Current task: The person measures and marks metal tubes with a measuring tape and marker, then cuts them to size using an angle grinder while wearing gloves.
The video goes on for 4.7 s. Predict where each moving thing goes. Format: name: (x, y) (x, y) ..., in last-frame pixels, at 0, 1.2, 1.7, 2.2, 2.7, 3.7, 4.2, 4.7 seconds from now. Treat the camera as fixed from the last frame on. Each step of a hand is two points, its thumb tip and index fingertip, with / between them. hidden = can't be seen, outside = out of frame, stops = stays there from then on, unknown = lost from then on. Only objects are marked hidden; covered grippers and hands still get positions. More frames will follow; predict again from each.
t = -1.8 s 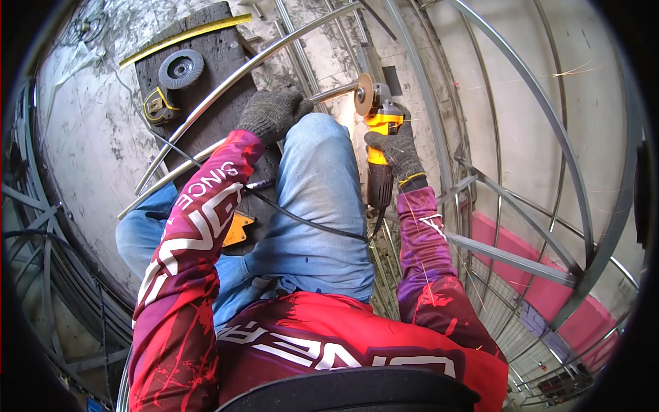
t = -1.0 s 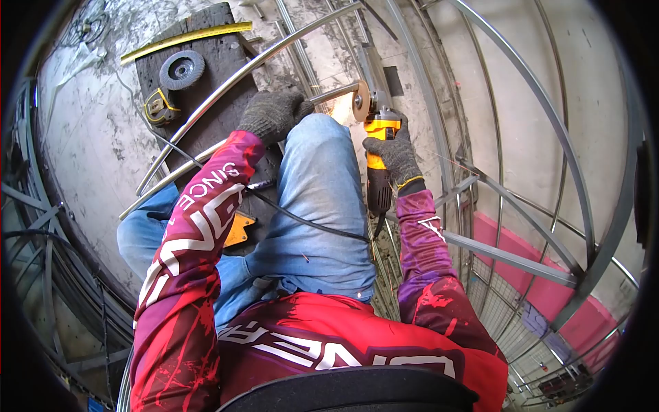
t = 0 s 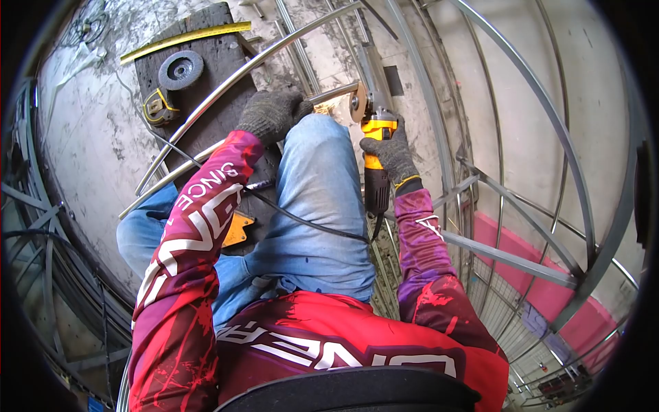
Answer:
yellow angle grinder: (376, 145) (376, 143) (378, 142) (378, 142) (378, 141) (428, 189) (386, 185) (380, 203)
shiny steel tube: (218, 146) (217, 146) (217, 147) (216, 147) (216, 147) (293, 95) (247, 100) (251, 112)
left hand: (310, 108)/(294, 106) (310, 108)/(293, 108) (312, 110)/(295, 107) (310, 107)/(294, 108) (312, 108)/(295, 106) (286, 103)/(274, 120) (241, 122)/(238, 133) (229, 125)/(247, 140)
right hand: (360, 145)/(385, 117) (360, 143)/(385, 115) (363, 142)/(385, 113) (363, 143)/(385, 113) (363, 141)/(386, 112) (439, 188)/(418, 168) (392, 183)/(391, 155) (390, 205)/(376, 177)

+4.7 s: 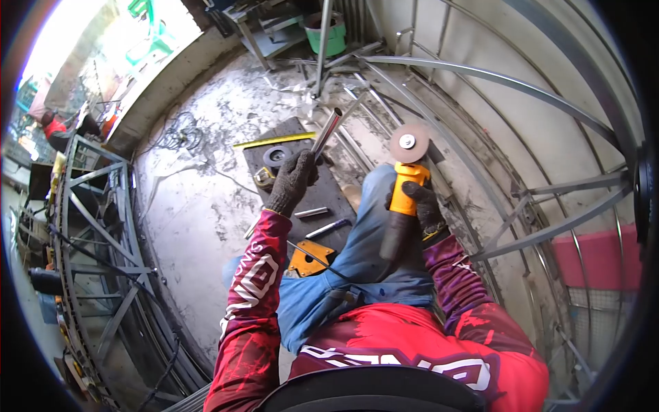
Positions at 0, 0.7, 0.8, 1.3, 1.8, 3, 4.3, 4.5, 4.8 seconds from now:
yellow angle grinder: (405, 192) (403, 202) (402, 202) (401, 202) (402, 201) (398, 202) stops
shiny steel tube: (317, 147) (352, 167) (353, 166) (357, 166) (353, 168) (348, 168) stops
left hand: (308, 151)/(318, 165) (345, 172)/(345, 175) (345, 173)/(345, 174) (348, 182)/(344, 177) (348, 180)/(342, 177) (342, 179)/(339, 175) (338, 183)/(337, 174) stops
right hand: (407, 186)/(398, 178) (400, 200)/(400, 178) (399, 200)/(400, 178) (398, 200)/(401, 176) (398, 198)/(399, 179) (393, 199)/(398, 176) stops

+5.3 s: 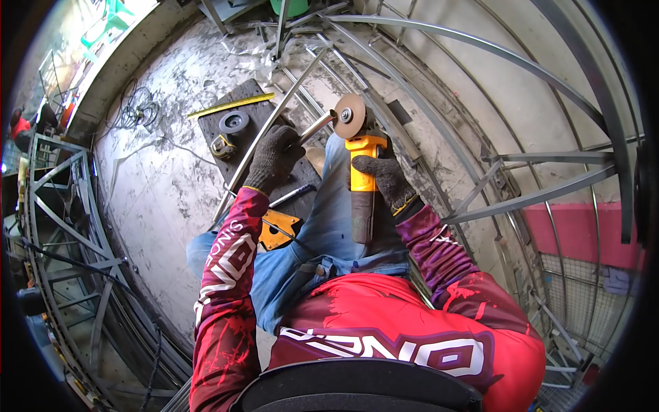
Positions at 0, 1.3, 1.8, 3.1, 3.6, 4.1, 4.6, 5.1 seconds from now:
shiny steel tube: (306, 135) (306, 134) (306, 134) (308, 130) (279, 111) (218, 98) (129, 220) (148, 220)
left hand: (301, 152)/(296, 142) (301, 145)/(299, 135) (305, 145)/(299, 139) (304, 138)/(301, 133) (276, 120)/(275, 111) (210, 107)/(221, 106) unknown
right hand: (354, 163)/(365, 135) (353, 163)/(360, 137) (353, 163)/(360, 136) (354, 162)/(357, 137) (366, 158)/(359, 146) (368, 156)/(358, 153) (363, 156)/(354, 159) (365, 155)/(356, 153)

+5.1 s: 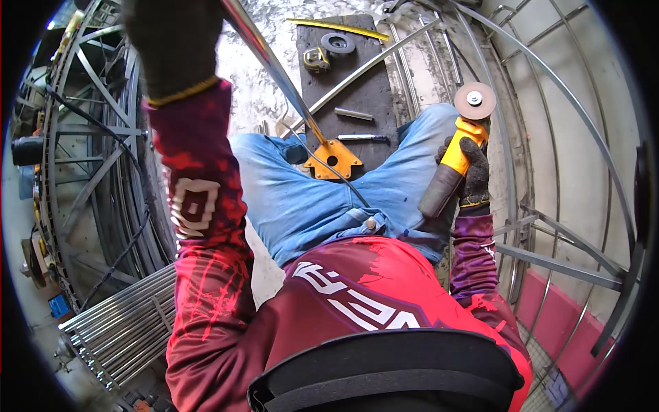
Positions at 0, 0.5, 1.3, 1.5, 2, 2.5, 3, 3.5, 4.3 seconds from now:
yellow angle grinder: (458, 152) (460, 150) (464, 151) (463, 151) (464, 152) (463, 151) (464, 151) (459, 151) (504, 177)
shiny steel tube: (273, 68) (274, 2) (376, 59) (379, 59) (379, 59) (378, 66) (381, 88) (374, 96) (375, 101)
right hand: (465, 141)/(453, 134) (464, 142)/(454, 133) (467, 147)/(460, 136) (466, 147)/(459, 135) (466, 147)/(461, 133) (465, 147)/(459, 136) (471, 143)/(454, 140) (464, 143)/(456, 134) (504, 165)/(517, 155)

